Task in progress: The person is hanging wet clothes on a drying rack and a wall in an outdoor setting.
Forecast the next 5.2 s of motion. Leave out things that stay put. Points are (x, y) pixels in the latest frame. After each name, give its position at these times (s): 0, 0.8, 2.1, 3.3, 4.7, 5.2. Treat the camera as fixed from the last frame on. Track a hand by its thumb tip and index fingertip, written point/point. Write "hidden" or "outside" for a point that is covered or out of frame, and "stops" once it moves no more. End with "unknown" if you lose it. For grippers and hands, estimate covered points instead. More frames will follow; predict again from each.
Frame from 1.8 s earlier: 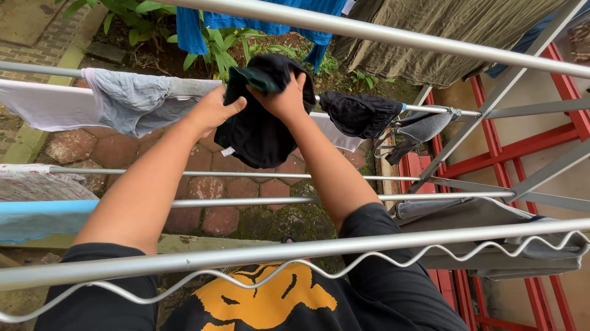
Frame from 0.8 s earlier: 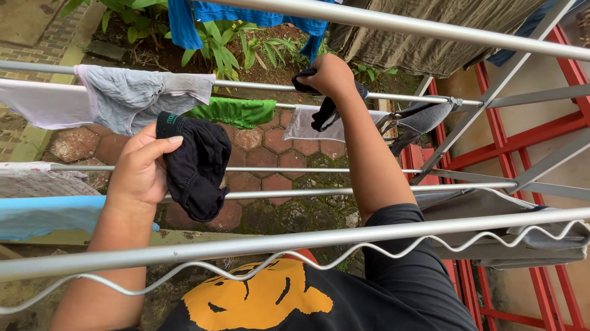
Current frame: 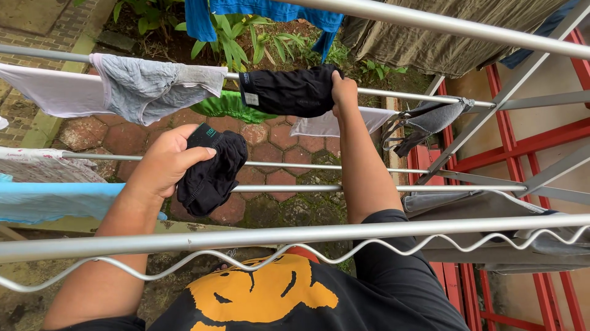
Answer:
black briefs with green waistband: (212, 170) (393, 168) (383, 94) (376, 108) stops
black briefs with blue-lettered waistband: (288, 91) (276, 99) stops
olive green shirt: (442, 37) (442, 37) (486, 10) (470, 10) (527, 166) (410, 272)
left hand: (212, 154)/(218, 143) (383, 148)/(391, 147) (355, 94)/(340, 84) (380, 109)/(375, 104) (398, 217)/(401, 201) (380, 316)/(362, 267)
right hand: (335, 70)/(335, 79) (351, 141)/(344, 138) (447, 51)/(460, 52) (510, 6)/(490, 17) (441, 126)/(408, 113) (352, 264)/(340, 240)

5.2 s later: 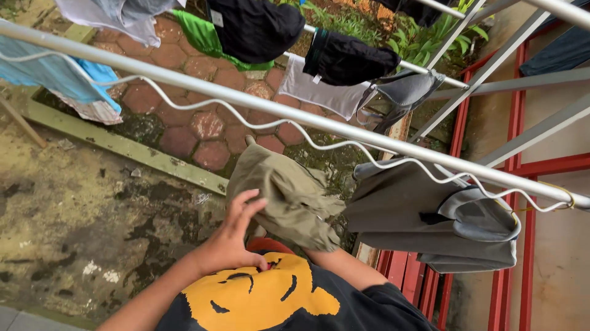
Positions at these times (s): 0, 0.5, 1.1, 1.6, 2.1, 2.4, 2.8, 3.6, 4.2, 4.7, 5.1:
olive green shirt: (286, 195) (281, 192) (255, 195) (303, 189) (296, 124) (285, 141) (293, 136) (300, 142) (287, 59) stops
left hand: (268, 254)/(263, 200) (255, 200)/(261, 193) (243, 192)/(252, 185) (246, 229)/(255, 220) (231, 102)/(211, 90) (236, 126)/(226, 128) (229, 122)/(229, 126) (242, 162)/(237, 163) (239, 113)/(242, 97) (172, 71)/(175, 40) (139, 64)/(145, 39)
right hand: (270, 209)/(268, 187) (252, 224)/(257, 194) (290, 208)/(286, 199) (354, 175)/(352, 168) (352, 133)/(364, 120) (344, 152)/(344, 157) (358, 150)/(355, 151) (347, 161)/(349, 157) (319, 98)/(309, 91) outside outside

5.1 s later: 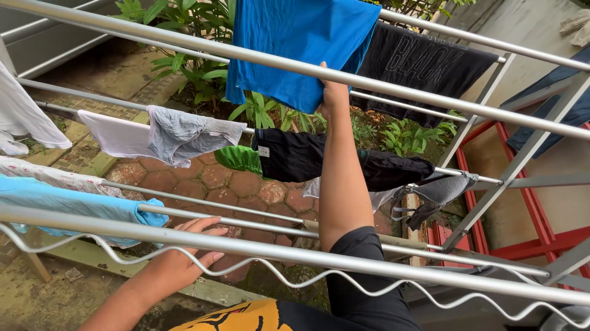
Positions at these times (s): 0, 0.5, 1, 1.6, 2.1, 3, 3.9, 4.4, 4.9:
bright blue shirt: (300, 48) (273, 171) (292, 330) (275, 307) (299, 278) (273, 300) (255, 246) (254, 239) (204, 241)
left hand: (218, 253)/(224, 228) (266, 139)/(294, 139) (312, 318)/(327, 297) (271, 278)/(274, 274) outside/(261, 305) (182, 278)/(183, 271) (222, 229)/(221, 232) (226, 248)/(218, 240) (298, 315)/(295, 303)
right hand: (324, 65)/(323, 64) (276, 238)/(269, 213) (346, 320)/(330, 284) (301, 313)/(299, 302) (300, 278)/(287, 286) (369, 268)/(362, 275) (297, 236)/(295, 238) (293, 260)/(292, 255) outside

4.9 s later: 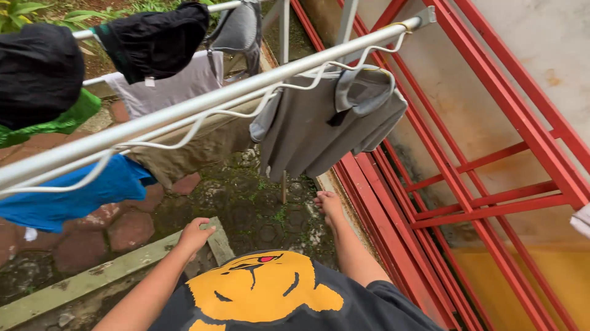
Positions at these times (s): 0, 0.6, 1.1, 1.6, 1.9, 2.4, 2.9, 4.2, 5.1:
grey polo shirt on yellow hanger: (327, 120) (345, 125) (371, 99) (359, 170) (327, 229) outside outside hidden hidden
left hand: (214, 228)/(208, 221) (353, 180)/(355, 167) (398, 113)/(398, 90) (311, 197)/(273, 176) (279, 267)/(269, 263) outside outside unknown
right hand: (317, 193)/(316, 195) (376, 146)/(396, 131) (386, 142)/(378, 132) (394, 149)/(383, 154) (360, 174)/(355, 177) (292, 324)/(286, 325) outside unknown

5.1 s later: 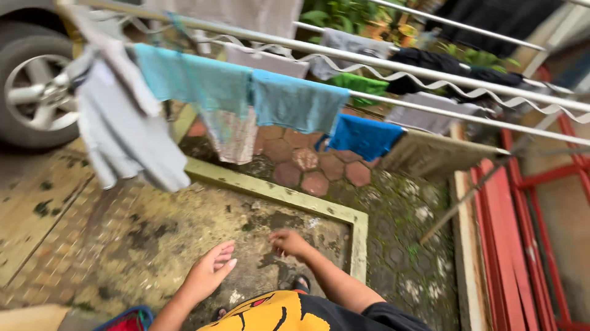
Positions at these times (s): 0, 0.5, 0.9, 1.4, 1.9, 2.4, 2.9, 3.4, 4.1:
left hand: (233, 263)/(233, 243) (391, 246)/(394, 222) (489, 267)/(493, 244) outside outside outside outside outside outside
right hand: (276, 243)/(270, 239) (453, 278)/(446, 271) (566, 301)/(558, 292) outside outside outside outside outside outside

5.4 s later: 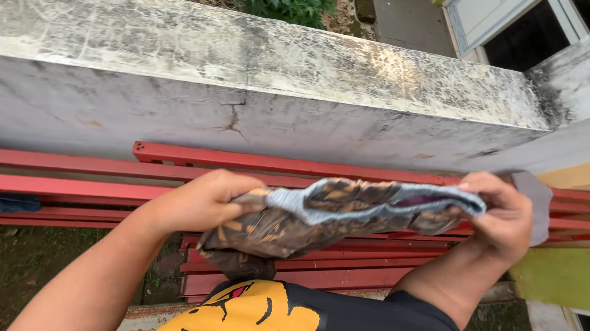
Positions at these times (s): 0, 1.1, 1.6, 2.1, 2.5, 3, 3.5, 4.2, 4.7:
brown patterned shorts: (323, 219) outside stops
blue denim pants: (17, 202) (17, 202) (17, 202) (17, 202) outside hidden outside outside outside
left hand: (257, 206)/(271, 200) (45, 268)/(36, 246) outside outside outside unknown
right hand: (458, 206)/(465, 185) (214, 85)/(217, 84) outside outside outside unknown

